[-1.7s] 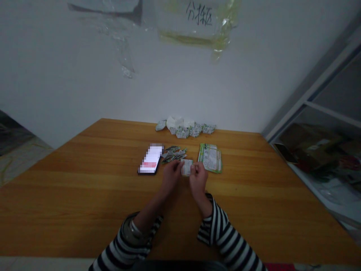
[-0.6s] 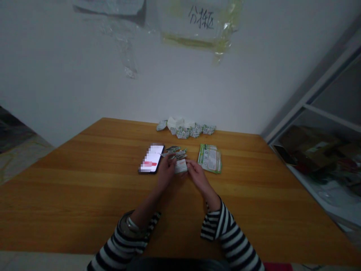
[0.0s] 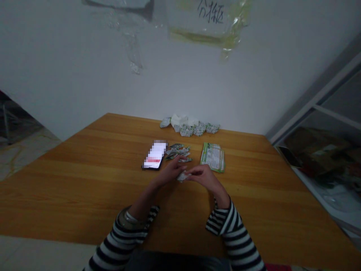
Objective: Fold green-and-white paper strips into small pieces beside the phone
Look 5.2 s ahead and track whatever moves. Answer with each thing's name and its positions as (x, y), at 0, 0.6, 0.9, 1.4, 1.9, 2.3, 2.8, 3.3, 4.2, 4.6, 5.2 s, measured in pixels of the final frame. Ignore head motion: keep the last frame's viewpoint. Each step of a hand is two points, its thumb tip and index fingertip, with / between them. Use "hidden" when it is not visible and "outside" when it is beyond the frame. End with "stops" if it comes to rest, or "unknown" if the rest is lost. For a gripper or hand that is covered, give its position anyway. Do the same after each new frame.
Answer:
green-and-white folded paper: (183, 175) (188, 173) (188, 172) (189, 171) (188, 172) (188, 170) (189, 167) (189, 166) (189, 160) stops
left hand: (187, 168)/(187, 162) (188, 164)/(189, 166) (190, 167)/(193, 167) (190, 166)/(191, 171) (189, 168)/(191, 166) (188, 166)/(190, 165) (186, 165)/(186, 167) (186, 163)/(185, 164) (189, 164)/(188, 159) (188, 161)/(188, 161) (187, 159)/(187, 155)
right hand: (186, 178)/(184, 174) (190, 169)/(190, 171) (191, 167)/(191, 167) (191, 164)/(192, 166) (190, 165)/(190, 167) (192, 163)/(190, 170) (189, 163)/(189, 170) (187, 165)/(188, 168) (194, 163)/(192, 159) (194, 161)/(194, 164) (192, 161)/(193, 165)

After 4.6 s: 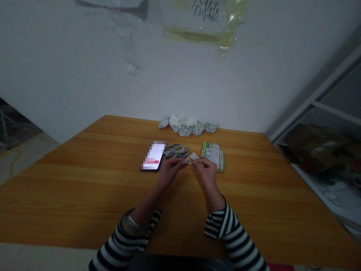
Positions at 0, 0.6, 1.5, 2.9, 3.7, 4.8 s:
green-and-white folded paper: (192, 158) (191, 159) (191, 161) (184, 172) (190, 159) (186, 160)
right hand: (194, 162)/(193, 164) (191, 161)/(192, 166) (188, 162)/(194, 159) (186, 172)/(184, 170) (192, 161)/(193, 162) (188, 162)/(186, 157)

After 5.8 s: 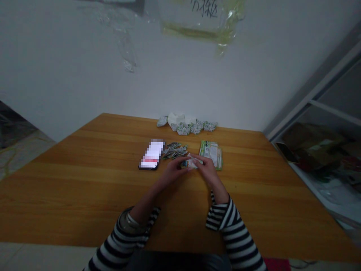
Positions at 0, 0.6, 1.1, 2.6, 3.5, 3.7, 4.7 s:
left hand: (190, 168)/(191, 158) (188, 163)/(189, 157) (183, 158)/(185, 159) (178, 154)/(176, 149) (184, 162)/(184, 157) (184, 162)/(186, 160) (188, 167)/(193, 163)
right hand: (193, 161)/(190, 155) (192, 170)/(190, 155) (190, 165)/(188, 158) (195, 159)/(190, 151) stops

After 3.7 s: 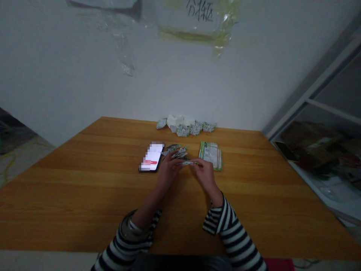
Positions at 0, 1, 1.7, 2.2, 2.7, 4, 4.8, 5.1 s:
green-and-white folded paper: (189, 163) (190, 166) (192, 170) (188, 163) (186, 163) (186, 161) (188, 162) (185, 162)
left hand: (184, 164)/(185, 161) (188, 169)/(193, 165) (193, 169)/(198, 170) (185, 169)/(188, 167) (184, 163)/(186, 160) (185, 163)/(182, 156) (179, 155)/(184, 157) (181, 158)/(183, 156)
right hand: (192, 164)/(188, 162) (193, 162)/(191, 162) (193, 161)/(190, 162) (182, 167)/(189, 150) (192, 164)/(187, 162) (188, 163)/(187, 159) (192, 161)/(190, 160) (192, 161)/(188, 159)

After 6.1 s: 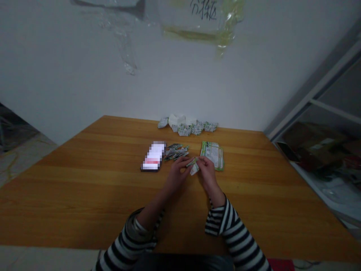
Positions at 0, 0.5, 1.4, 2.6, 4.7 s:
green-and-white folded paper: (193, 166) (190, 161) (191, 163) (189, 162) (182, 163)
left hand: (193, 166)/(197, 160) (188, 163)/(188, 163) (189, 167)/(190, 160) (187, 160)/(186, 155) (180, 157)/(183, 157)
right hand: (196, 160)/(195, 160) (199, 156)/(195, 157) (194, 166)/(193, 162) (194, 160)/(196, 160) (190, 165)/(192, 149)

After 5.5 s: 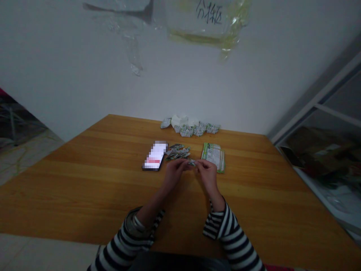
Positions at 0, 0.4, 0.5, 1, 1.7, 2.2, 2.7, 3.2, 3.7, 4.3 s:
left hand: (190, 161)/(191, 163) (188, 161)/(188, 160) (188, 161)/(188, 160) (189, 162)/(184, 159) (185, 159)/(180, 154) (186, 159)/(180, 155) (186, 160)/(180, 155) (191, 163)/(185, 157) (187, 161)/(184, 156) (189, 162)/(189, 161)
right hand: (196, 161)/(194, 163) (195, 161)/(194, 162) (195, 161)/(195, 162) (195, 160)/(198, 161) (196, 161)/(198, 160) (196, 160)/(195, 161) (196, 159)/(194, 164) (191, 162)/(189, 165) (193, 160)/(187, 168) (190, 162)/(186, 171)

